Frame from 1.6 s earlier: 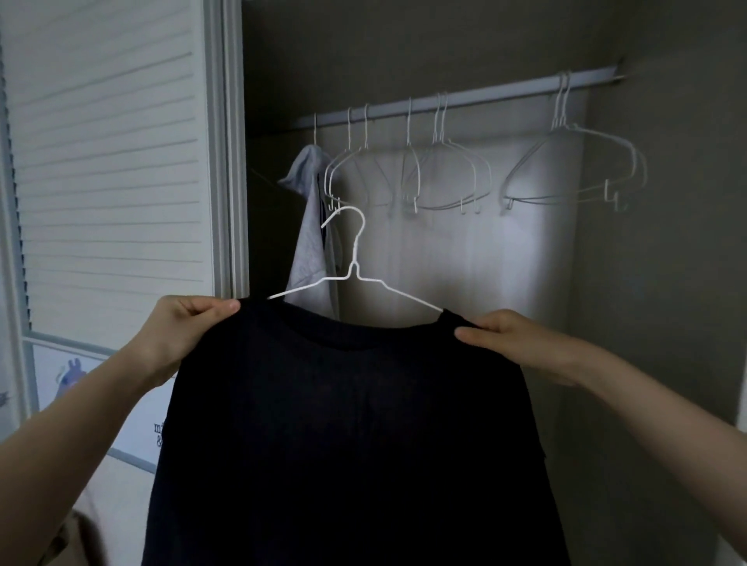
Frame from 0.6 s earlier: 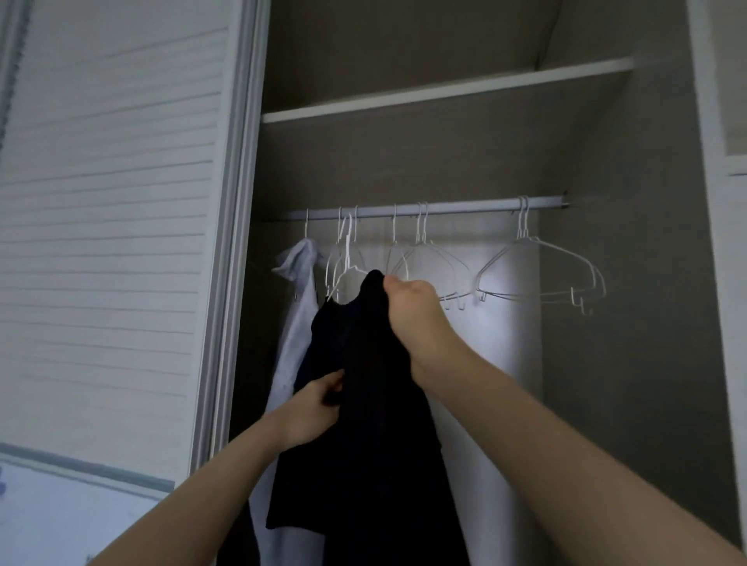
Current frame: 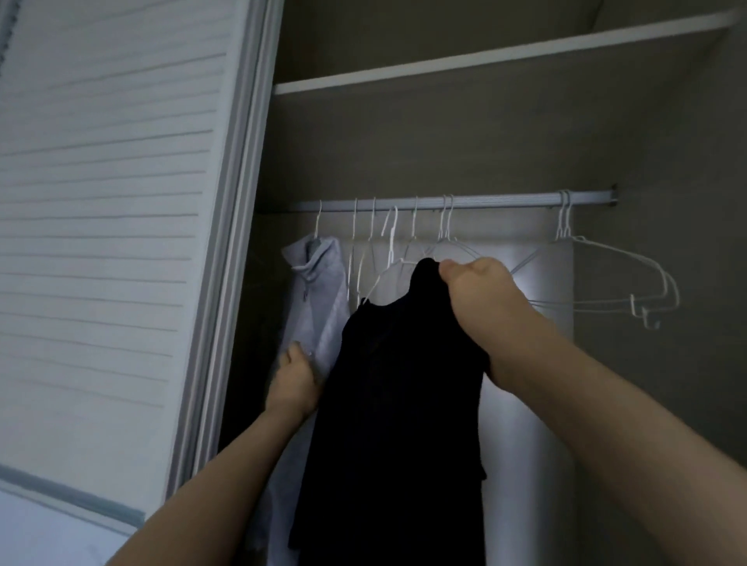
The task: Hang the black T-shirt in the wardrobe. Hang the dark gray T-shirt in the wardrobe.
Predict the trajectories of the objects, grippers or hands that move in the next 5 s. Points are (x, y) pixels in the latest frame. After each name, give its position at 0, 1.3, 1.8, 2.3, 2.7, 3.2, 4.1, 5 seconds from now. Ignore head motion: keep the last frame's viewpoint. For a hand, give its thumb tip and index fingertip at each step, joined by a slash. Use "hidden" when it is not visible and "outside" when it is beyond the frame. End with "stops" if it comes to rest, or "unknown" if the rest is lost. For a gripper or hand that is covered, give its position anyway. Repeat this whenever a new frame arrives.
black T-shirt: (397, 426) (333, 422) (327, 367) (323, 373) (325, 424) (351, 391) stops
white wire hanger: (391, 263) (349, 227) (337, 216) (338, 237) stops
light gray hooded top: (309, 333) (272, 336) (276, 318) (275, 327) (327, 456) stops
left hand: (318, 368)/(300, 351) (360, 378)/(328, 301) (306, 339)/(312, 323) (300, 357)/(309, 358) (292, 410)/(302, 404) outside unknown
right hand: (438, 266)/(438, 285) (350, 249)/(339, 252) (322, 236)/(314, 241) (326, 252)/(319, 250) (295, 318)/(309, 287) outside unknown

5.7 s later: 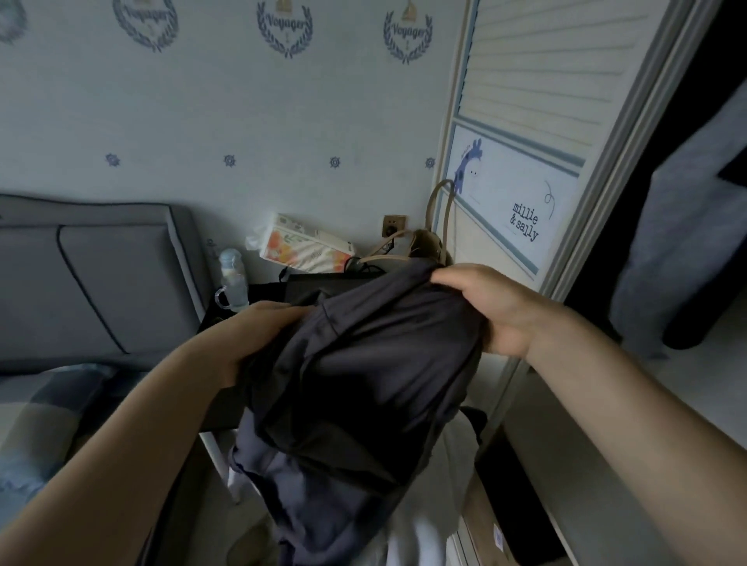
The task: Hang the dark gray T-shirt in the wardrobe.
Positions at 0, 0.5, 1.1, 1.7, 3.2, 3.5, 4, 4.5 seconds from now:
dark gray T-shirt: (356, 403) (496, 376) (727, 369) (737, 326) (720, 84) (710, 98) (666, 166) (610, 250)
left hand: (316, 314)/(325, 330) (457, 354)/(450, 302) (604, 212)/(625, 209) (605, 233)/(616, 245) (719, 105)/(738, 87) (719, 101)/(734, 98) (697, 117)/(717, 114) (706, 140)/(704, 135)
right hand: (419, 279)/(418, 298) (577, 189)/(568, 191) outside outside outside outside outside outside

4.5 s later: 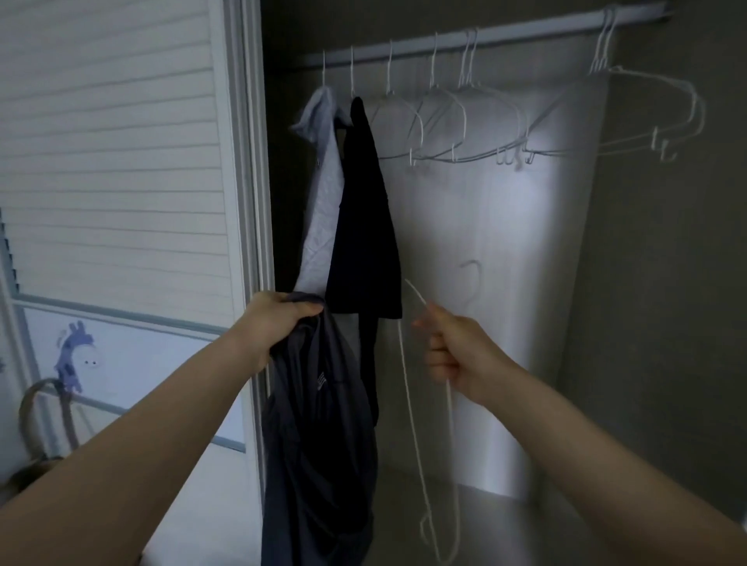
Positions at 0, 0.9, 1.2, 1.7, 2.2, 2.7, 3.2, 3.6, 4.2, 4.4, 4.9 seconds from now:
dark gray T-shirt: (319, 438) (369, 470) (410, 473) (368, 470) (315, 472) (313, 517) (338, 505) (354, 458) (374, 441) (358, 436) (403, 405)
white wire hanger: (441, 327) (452, 337) (454, 328) (393, 280) (338, 262) (268, 378) (356, 340) (383, 291) (360, 261) (367, 264) (427, 258)
left hand: (322, 307)/(318, 303) (379, 319)/(382, 326) (419, 309)/(417, 319) (372, 296)/(360, 311) (319, 289)/(312, 305) (225, 393)/(230, 396) (304, 363)/(302, 371) (244, 320)/(247, 346) (299, 300)/(274, 334) (303, 298)/(276, 326) (340, 267)/(337, 292)
right hand: (424, 305)/(417, 323) (417, 338)/(416, 363) (425, 334)/(424, 340) (458, 353)/(451, 341) (379, 491)/(378, 493) (428, 418)/(438, 408) (387, 361)/(401, 360) (449, 328)/(450, 329) (502, 293)/(487, 292) (520, 299)/(505, 298) (479, 289)/(501, 310)

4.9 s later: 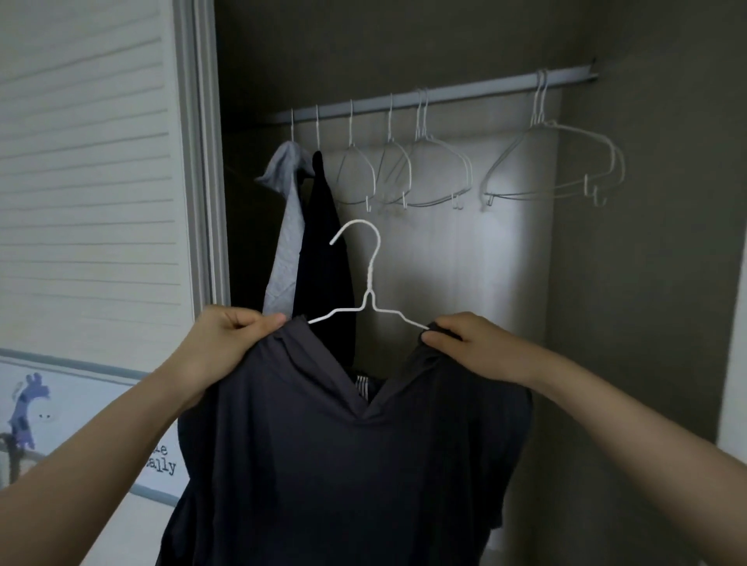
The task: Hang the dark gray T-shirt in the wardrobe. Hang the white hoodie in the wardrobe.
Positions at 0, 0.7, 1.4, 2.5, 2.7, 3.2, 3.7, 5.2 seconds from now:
black T-shirt: (326, 268) (326, 268) (326, 268) (308, 280) (306, 277) (303, 280) (302, 282) (279, 455)
dark gray T-shirt: (350, 455) (415, 406) (418, 374) (364, 266) (355, 260) (342, 272) (360, 297) (360, 297)
white wire hanger: (369, 303) (392, 268) (392, 205) (351, 136) (343, 128) (333, 147) (330, 144) hidden
light gray hooded top: (285, 245) (285, 245) (285, 245) (270, 224) (265, 220) (262, 229) (265, 228) (215, 480)
left hand: (281, 316)/(280, 340) (338, 299)/(329, 322) (323, 247)/(336, 270) (291, 245)/(291, 240) (292, 247)/(292, 238) (294, 249)/(292, 248) (294, 244)/(294, 239) outside
right hand: (420, 333)/(441, 354) (477, 263)/(469, 303) (505, 211)/(504, 245) (381, 145)/(380, 153) (362, 134)/(364, 149) (340, 157)/(337, 162) (365, 126)/(366, 129) outside

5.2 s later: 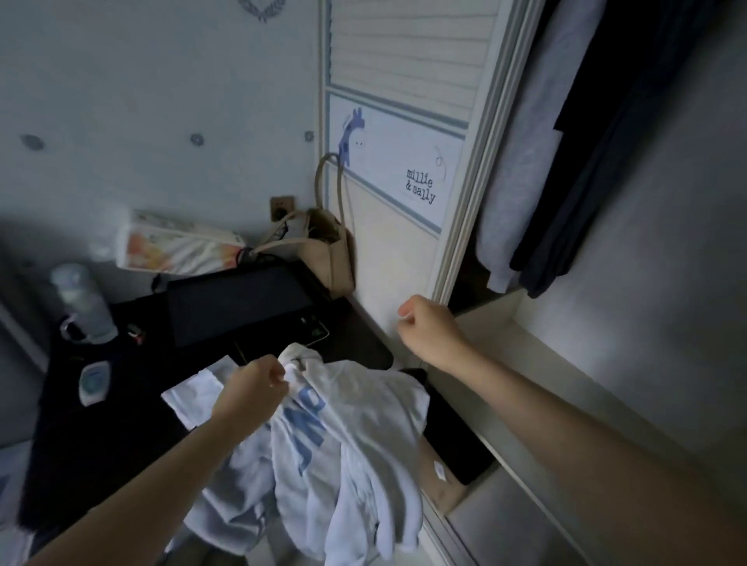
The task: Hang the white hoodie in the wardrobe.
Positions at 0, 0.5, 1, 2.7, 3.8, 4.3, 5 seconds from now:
white hoodie with blue letters: (344, 449) (333, 441) (332, 415) (489, 404) (554, 432) (555, 433) (580, 330)
left hand: (281, 381)/(281, 381) (280, 380)/(270, 413) (271, 366)/(288, 369) (366, 398)/(376, 410) (530, 262)/(546, 272) (416, 294)/(401, 290) (527, 162)/(544, 178)
right hand: (403, 321)/(401, 314) (316, 385)/(340, 368) (395, 357)/(399, 352) (614, 205)/(578, 209) (613, 395)/(629, 396) (707, 305)/(695, 287) (746, 329)/outside

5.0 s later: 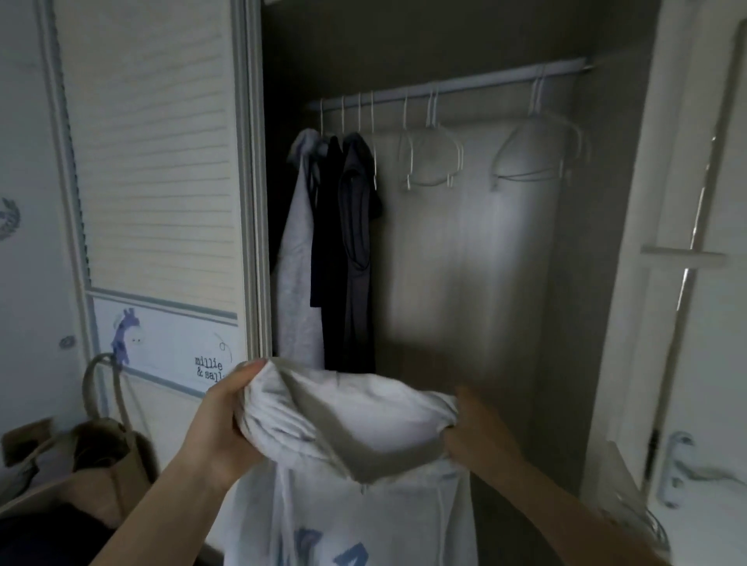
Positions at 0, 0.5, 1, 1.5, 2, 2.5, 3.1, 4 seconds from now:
white hoodie with blue letters: (350, 478) (303, 382) (286, 306) (287, 303) (290, 308) (287, 342) (263, 486) outside
white wire hanger: (373, 133) (373, 133) (373, 133) (368, 142) (367, 136) (376, 238) (429, 387) (580, 441)
left hand: (261, 364)/(284, 365) (277, 278)/(286, 285) (277, 262)/(289, 271) (284, 259)/(291, 266) (282, 262)/(289, 267) (278, 279)/(285, 287) (264, 342)/(250, 347) (461, 409)/(421, 413)
right hand: (444, 423)/(457, 390) (383, 269)/(386, 278) (381, 134)/(379, 144) (373, 154)/(369, 149) (369, 183)/(368, 185) (360, 236)/(365, 220) (387, 390)/(369, 390) (515, 404)/(526, 420)

